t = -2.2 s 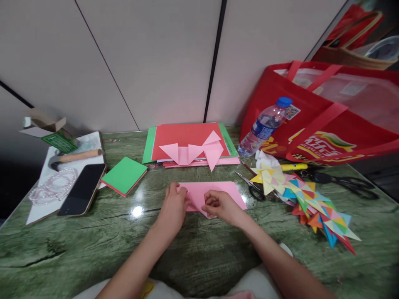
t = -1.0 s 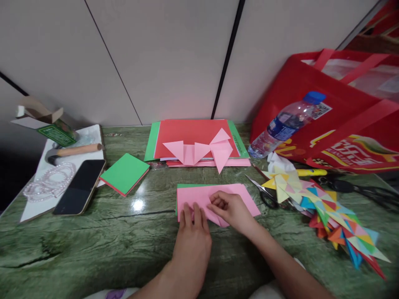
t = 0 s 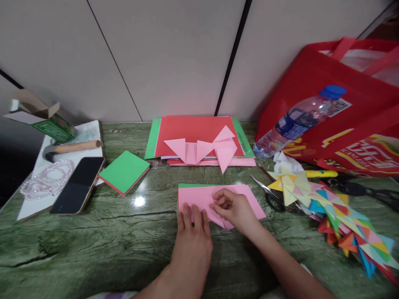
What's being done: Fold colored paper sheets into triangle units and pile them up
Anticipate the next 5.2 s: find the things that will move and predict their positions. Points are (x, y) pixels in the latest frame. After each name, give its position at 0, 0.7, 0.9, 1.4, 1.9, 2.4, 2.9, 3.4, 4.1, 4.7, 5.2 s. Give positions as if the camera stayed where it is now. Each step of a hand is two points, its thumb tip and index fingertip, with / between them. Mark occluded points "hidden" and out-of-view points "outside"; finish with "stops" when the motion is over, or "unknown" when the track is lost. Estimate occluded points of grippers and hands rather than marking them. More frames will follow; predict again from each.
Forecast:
left hand: (204, 234)/(204, 212) (203, 234)/(205, 212) (203, 234)/(205, 212) (205, 232)/(205, 212) (205, 234)/(205, 214) (204, 235)/(205, 214) (203, 237)/(205, 214) (203, 236)/(204, 213) (200, 237)/(204, 213) (194, 240)/(196, 206) (201, 238)/(195, 221)

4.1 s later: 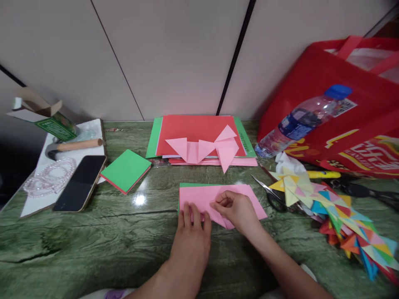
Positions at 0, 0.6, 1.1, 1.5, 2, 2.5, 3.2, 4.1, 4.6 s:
pink paper sheet with pointed folds: (224, 210) (224, 209) (223, 208) (223, 208) (223, 208) (225, 205) (211, 200) (211, 203) (212, 205)
left hand: (201, 236)/(205, 213) (195, 239)/(197, 205) (202, 237)/(195, 220) (213, 278)/(205, 212) (209, 283)/(219, 224) (205, 276)/(219, 217) (207, 240)/(207, 201) (206, 239)/(207, 211) (200, 226)/(207, 207)
right hand: (212, 203)/(216, 205) (213, 204)/(212, 203) (213, 205)/(213, 202) (212, 205)/(212, 201) (212, 205)/(212, 201) (230, 190)/(229, 191) (247, 189)/(242, 183) (232, 199)/(231, 184) (227, 214)/(222, 210)

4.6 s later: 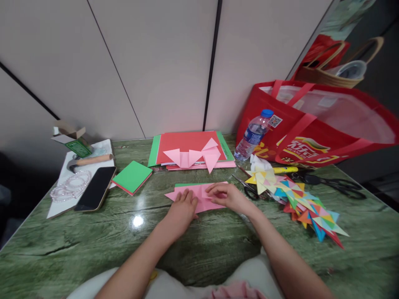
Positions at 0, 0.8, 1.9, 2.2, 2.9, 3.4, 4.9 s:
left hand: (193, 215)/(198, 200) (187, 208)/(201, 197) (193, 205)/(201, 191) (199, 203)/(202, 202) (205, 203)/(202, 200) (205, 204)/(202, 200) (205, 203)/(204, 196)
right hand: (211, 200)/(208, 198) (211, 207)/(206, 203) (212, 205)/(205, 194) (213, 205)/(206, 193) (213, 205)/(207, 195) (213, 205)/(206, 195) (220, 203)/(219, 199)

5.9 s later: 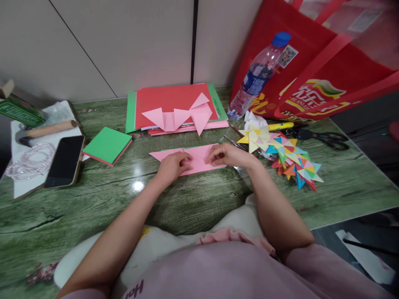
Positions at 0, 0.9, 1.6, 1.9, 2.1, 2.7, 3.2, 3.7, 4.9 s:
right hand: (211, 166)/(206, 165) (210, 166)/(206, 164) (210, 166)/(206, 165) (211, 166)/(206, 165) (210, 166)/(206, 165) (211, 165)/(206, 164) (212, 164)/(206, 165) (203, 161)/(200, 162) (202, 162)/(203, 166)

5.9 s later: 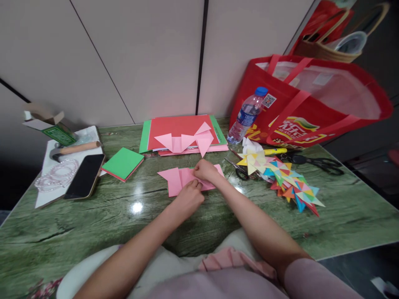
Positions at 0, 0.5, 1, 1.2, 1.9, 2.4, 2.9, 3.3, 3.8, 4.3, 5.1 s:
pink paper sheet with pointed folds: (190, 179) (188, 179) (189, 178) (189, 176) (206, 142) (204, 141) (201, 139) stops
pink rectangular paper sheet: (175, 190) (175, 190) (175, 190) (175, 190) (175, 190) (175, 190) (175, 190) (195, 180) stops
pink folded paper triangle unit: (203, 142) (203, 142) (203, 142) (203, 142) (203, 142) (201, 150) (197, 146) (195, 150) stops
right hand: (195, 172)/(196, 174) (187, 167)/(187, 169) (207, 184)/(205, 174) (206, 185)/(204, 179) (212, 153)/(213, 147) (208, 159)/(207, 147) (201, 159)/(198, 148) (197, 187)/(193, 186) (199, 187)/(197, 189) (194, 186)/(194, 189) (194, 189)/(193, 189)

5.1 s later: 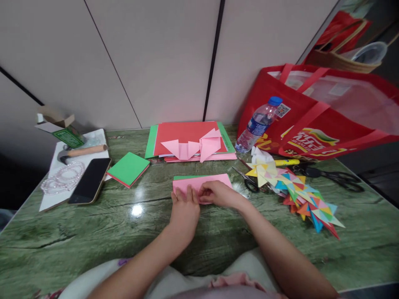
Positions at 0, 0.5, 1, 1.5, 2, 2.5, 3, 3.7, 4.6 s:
pink rectangular paper sheet: (201, 189) (202, 188) (203, 192) (205, 194) stops
left hand: (191, 205)/(196, 191) (187, 198)/(189, 188) (194, 207)/(196, 193) (194, 206)/(193, 192) (194, 207)/(195, 194) stops
right hand: (202, 199)/(200, 199) (201, 202)/(201, 202) (201, 195)/(199, 194) (200, 190)/(200, 185) (202, 189)/(202, 185) (201, 189)/(202, 186) (202, 189)/(202, 187) (201, 189)/(202, 188) (200, 188)/(208, 191)

